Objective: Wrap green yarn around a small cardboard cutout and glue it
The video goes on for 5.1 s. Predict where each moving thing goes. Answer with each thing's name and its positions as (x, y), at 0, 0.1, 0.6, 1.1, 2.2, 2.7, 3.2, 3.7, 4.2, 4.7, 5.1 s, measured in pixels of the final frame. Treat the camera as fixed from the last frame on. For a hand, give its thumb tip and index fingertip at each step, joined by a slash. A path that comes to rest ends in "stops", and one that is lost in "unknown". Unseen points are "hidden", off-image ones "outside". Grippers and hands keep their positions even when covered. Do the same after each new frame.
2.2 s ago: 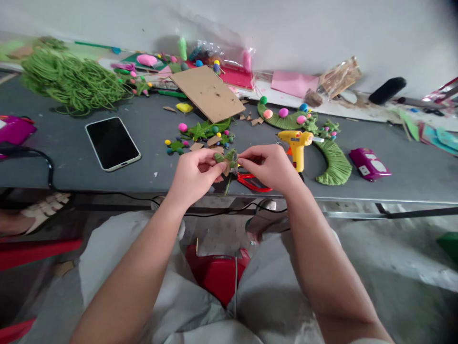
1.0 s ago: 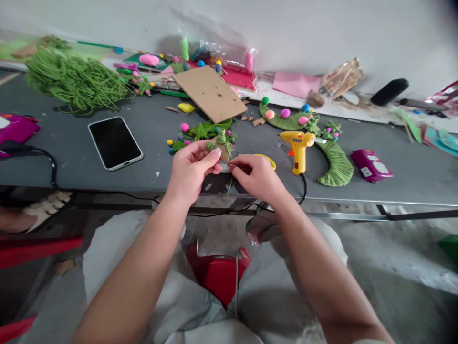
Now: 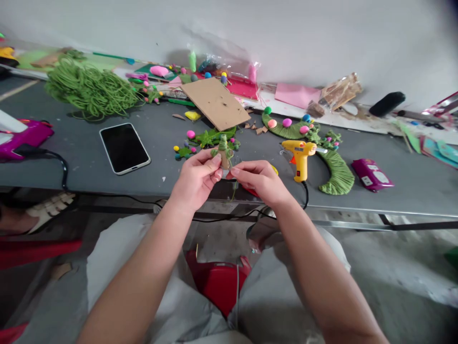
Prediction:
small cardboard star wrapped in green yarn: (223, 153) (226, 156) (234, 160) (230, 157) (232, 159) (231, 158) (233, 162) (230, 159) (231, 163) (234, 170) (237, 166)
left hand: (227, 157)/(222, 160) (230, 161)/(225, 162) (238, 168)/(235, 163) (239, 164)/(232, 161) (237, 165)/(234, 162) (233, 163)/(229, 162) (236, 168)/(232, 163) (234, 162)/(228, 161) (232, 170)/(224, 162) (238, 165)/(232, 170) (243, 168)/(238, 169)
right hand: (231, 169)/(227, 179) (235, 167)/(232, 175) (247, 154)/(249, 163) (236, 165)/(233, 170) (243, 164)/(241, 168) (240, 167)/(234, 168) (245, 168)/(241, 171) (240, 168)/(234, 169) (241, 167)/(239, 164) (241, 170)/(237, 164) (243, 164)/(240, 164)

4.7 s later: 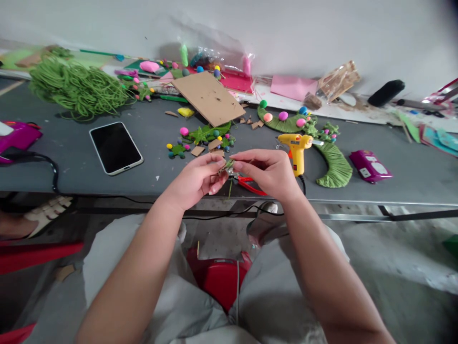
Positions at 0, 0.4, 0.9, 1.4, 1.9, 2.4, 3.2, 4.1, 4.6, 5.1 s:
small cardboard star wrapped in green yarn: (227, 166) (231, 162) (227, 164) (199, 152) (189, 144) (197, 150) (197, 151) (202, 190) (199, 183) (197, 181)
scissors with red and yellow handles: (243, 178) (243, 178) (243, 178) (238, 172) (239, 170) (238, 168) (235, 168) (235, 169) (249, 164) (247, 184)
left hand: (231, 162)/(226, 166) (236, 164)/(232, 166) (228, 162)/(230, 164) (195, 152)/(197, 152) (183, 145)/(186, 144) (188, 151)/(192, 150) (190, 153)/(193, 151) (199, 185)/(202, 188) (198, 178)/(200, 183) (196, 174)/(191, 184)
right hand: (234, 166)/(230, 160) (237, 160)/(233, 160) (232, 161)/(224, 161) (254, 181)/(248, 169) (255, 182)/(253, 171) (252, 180)/(252, 170) (245, 177)/(247, 170) (244, 177)/(247, 170) (262, 176)/(262, 166) (262, 189)/(258, 181)

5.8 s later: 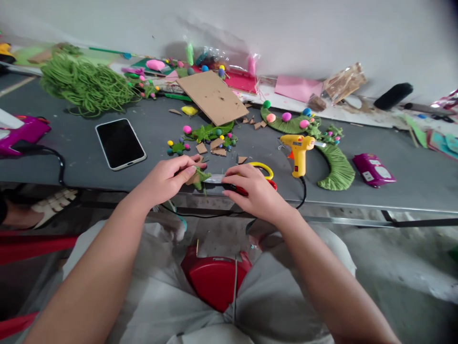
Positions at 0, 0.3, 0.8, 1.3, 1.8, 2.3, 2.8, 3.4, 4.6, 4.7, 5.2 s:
small cardboard star wrapped in green yarn: (199, 178) (198, 177) (193, 172) (192, 161) (226, 166) (230, 160) (234, 166) (244, 188) (239, 180) (237, 179) (230, 176)
left hand: (199, 169)/(193, 179) (198, 168)/(191, 179) (195, 164)/(189, 177) (185, 153)/(188, 162) (220, 160)/(221, 164) (224, 155)/(225, 156) (230, 163)/(231, 163) (242, 180)/(241, 183) (239, 186)/(240, 173) (241, 192)/(241, 173) (235, 182)/(236, 172)
right hand: (227, 190)/(222, 183) (240, 188)/(238, 169) (236, 188)/(232, 177) (263, 177)/(287, 192) (282, 155)/(288, 159) (275, 160)/(287, 163) (248, 172)/(249, 158) (247, 184)/(247, 188) (239, 178)/(243, 179) (241, 176)/(243, 178) (240, 176)/(239, 179)

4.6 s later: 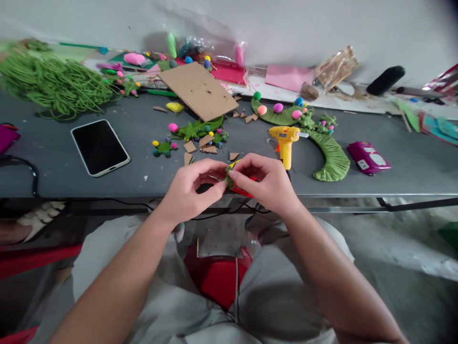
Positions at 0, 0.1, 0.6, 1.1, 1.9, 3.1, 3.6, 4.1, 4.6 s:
small cardboard star wrapped in green yarn: (230, 179) (227, 178) (220, 175) (223, 174) (223, 172) (227, 177) (226, 175) (224, 177) (224, 182)
left hand: (229, 186)/(231, 172) (232, 191)/(231, 171) (226, 181)/(226, 170) (227, 177)/(226, 168) (221, 175)/(223, 164) (226, 173)/(226, 167) (222, 176)/(229, 170) (226, 172)/(229, 165) (229, 174)/(227, 170)
right hand: (229, 176)/(234, 177) (231, 175)/(233, 177) (230, 175)/(230, 177) (233, 177)/(233, 179) (235, 184)/(234, 187) (235, 170)/(240, 172) (231, 177)/(226, 166) (233, 174)/(227, 176) (236, 176)/(229, 180)

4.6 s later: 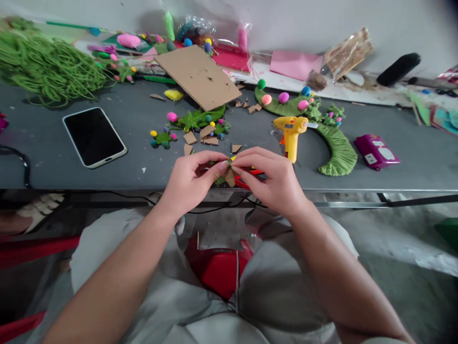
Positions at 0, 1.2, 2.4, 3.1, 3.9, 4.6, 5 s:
small cardboard star wrapped in green yarn: (227, 175) (235, 187) (226, 177) (223, 171) (225, 169) (226, 168) (226, 175)
left hand: (231, 166)/(230, 162) (235, 181)/(237, 182) (232, 165)/(232, 163) (225, 160)/(225, 158) (223, 161)/(230, 158) (231, 174)/(230, 159) (227, 168)/(233, 162)
right hand: (239, 169)/(232, 173) (248, 180)/(238, 162) (235, 166)/(227, 167) (237, 168)/(228, 169) (236, 168)/(229, 169) (234, 163)/(233, 167) (232, 168)/(230, 175)

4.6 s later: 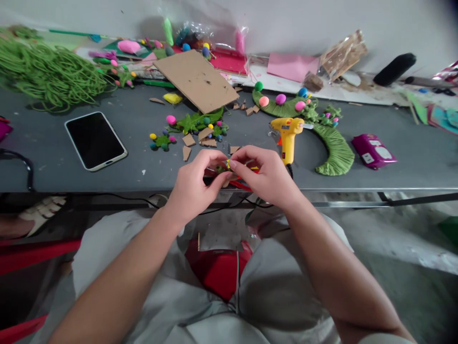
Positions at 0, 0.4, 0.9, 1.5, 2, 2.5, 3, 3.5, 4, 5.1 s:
small cardboard star wrapped in green yarn: (224, 169) (224, 176) (224, 174) (233, 196) (231, 184) (229, 178) (222, 171) (217, 155) (214, 153) (223, 170)
left hand: (229, 175)/(227, 161) (225, 169)/(231, 164) (223, 164)/(226, 161) (238, 187)/(236, 186) (235, 181)/(234, 173) (229, 170)/(228, 167) (225, 162)/(216, 149) (227, 163)/(223, 161) (223, 161)/(220, 158) (237, 178)/(234, 177)
right hand: (231, 164)/(230, 168) (229, 169)/(228, 176) (240, 168)/(230, 173) (239, 176)/(243, 183) (241, 174)/(246, 181) (239, 177)/(242, 181) (232, 173)/(239, 175) (234, 165)/(237, 170) (226, 174)/(225, 180) (237, 171)/(234, 176)

